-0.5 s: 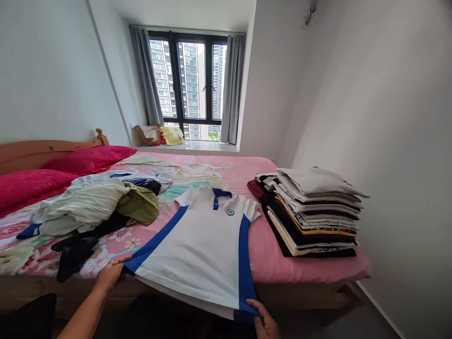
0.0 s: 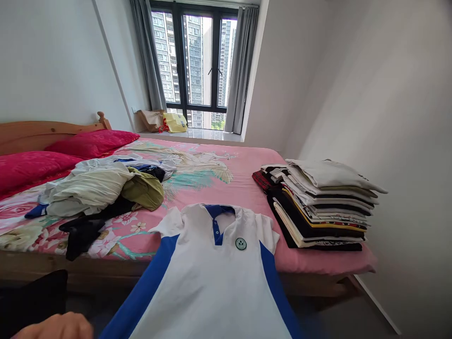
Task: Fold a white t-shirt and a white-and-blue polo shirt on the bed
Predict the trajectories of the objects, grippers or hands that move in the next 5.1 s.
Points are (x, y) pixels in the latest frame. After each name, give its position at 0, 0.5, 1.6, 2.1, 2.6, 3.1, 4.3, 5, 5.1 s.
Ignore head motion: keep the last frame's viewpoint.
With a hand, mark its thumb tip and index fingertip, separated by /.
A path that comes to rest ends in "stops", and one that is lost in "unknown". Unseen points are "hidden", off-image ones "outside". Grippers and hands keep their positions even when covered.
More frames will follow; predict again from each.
white-and-blue polo shirt: (210, 253) (217, 286) (217, 275) (218, 290) (216, 289) (225, 302) (221, 299) (225, 314) (226, 319)

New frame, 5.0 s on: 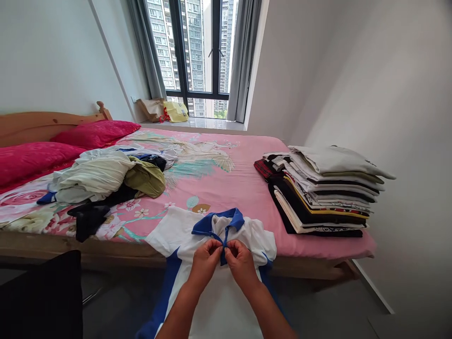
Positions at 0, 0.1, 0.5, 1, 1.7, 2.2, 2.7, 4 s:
white-and-blue polo shirt: (220, 290) (221, 294) (226, 301) (225, 304) (224, 309) stops
left hand: (222, 247)/(223, 248) (224, 250)/(223, 251) (230, 254)/(229, 256) (227, 262)/(226, 259) (225, 257)/(222, 259) (226, 259)/(218, 256) (218, 258)/(217, 251) (216, 279)/(222, 281)
right hand: (227, 249)/(227, 250) (228, 251)/(228, 253) (233, 255)/(231, 256) (229, 260)/(229, 260) (228, 263)/(229, 262) (229, 265)/(231, 268) (231, 263)/(234, 269) (223, 258)/(229, 257)

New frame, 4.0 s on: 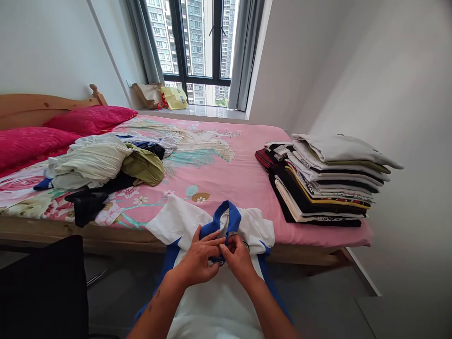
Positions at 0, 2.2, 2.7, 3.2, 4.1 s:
white-and-blue polo shirt: (219, 292) hidden (210, 213) (212, 242) (215, 278)

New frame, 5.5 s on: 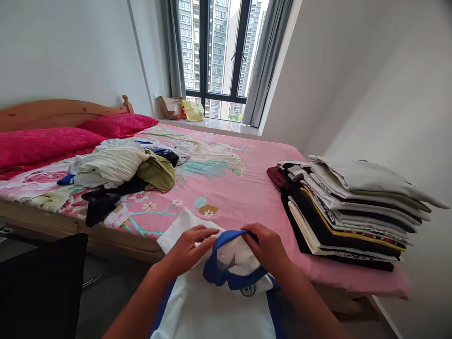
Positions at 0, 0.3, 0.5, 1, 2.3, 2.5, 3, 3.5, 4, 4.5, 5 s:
white-and-blue polo shirt: (220, 299) (211, 296) (214, 292) (218, 270) (220, 258) (219, 259) (220, 258) (222, 256) (222, 255) (219, 264) (221, 310)
left hand: (210, 235)/(218, 225) (199, 233)/(214, 217) (195, 228)/(199, 232) (167, 196)/(165, 192) (165, 218)/(162, 211) (165, 219)/(162, 211) (167, 215)/(169, 207) (186, 212)/(187, 213) (185, 204)/(186, 205) (172, 208)/(177, 209) (185, 241)/(183, 243)
right hand: (248, 232)/(242, 230) (239, 253)/(231, 249) (247, 259)/(245, 261) (256, 193)/(254, 190) (269, 217)/(263, 213) (257, 214)/(253, 210) (256, 214)/(255, 213) (256, 214)/(255, 213) (258, 212)/(257, 211) (262, 213)/(259, 211) (279, 242)/(277, 241)

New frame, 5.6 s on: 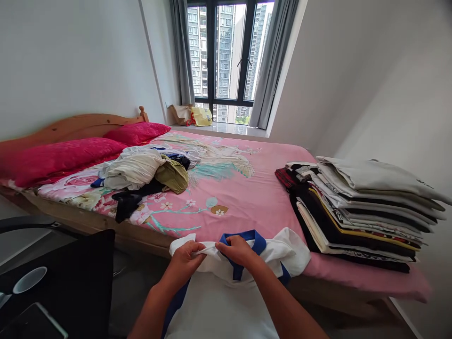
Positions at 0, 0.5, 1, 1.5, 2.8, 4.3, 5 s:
white-and-blue polo shirt: (226, 294) (227, 294) (233, 295) (234, 295) (236, 291) (241, 183) (242, 154)
left hand: (206, 253)/(208, 253) (206, 252)/(210, 248) (210, 251)/(210, 254) (206, 259)/(207, 258) (201, 256)/(200, 252) (162, 63)/(158, 77) (121, 2)/(131, 34)
right hand: (219, 241)/(228, 251) (232, 242)/(229, 243) (241, 236)/(238, 240) (287, 250)/(281, 246) (277, 234)/(272, 235) (377, 45)/(370, 56) outside

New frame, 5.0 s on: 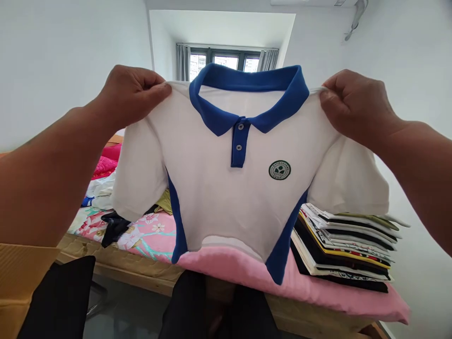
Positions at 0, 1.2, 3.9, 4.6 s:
white-and-blue polo shirt: (237, 179) (228, 236) (229, 236) (229, 242)
left hand: (167, 89)/(165, 100) (180, 162)/(181, 164) (184, 276)/(177, 273) (179, 280)/(178, 274)
right hand: (325, 92)/(322, 95) (282, 156)/(279, 162) (280, 305)/(281, 309) (292, 304)/(290, 308)

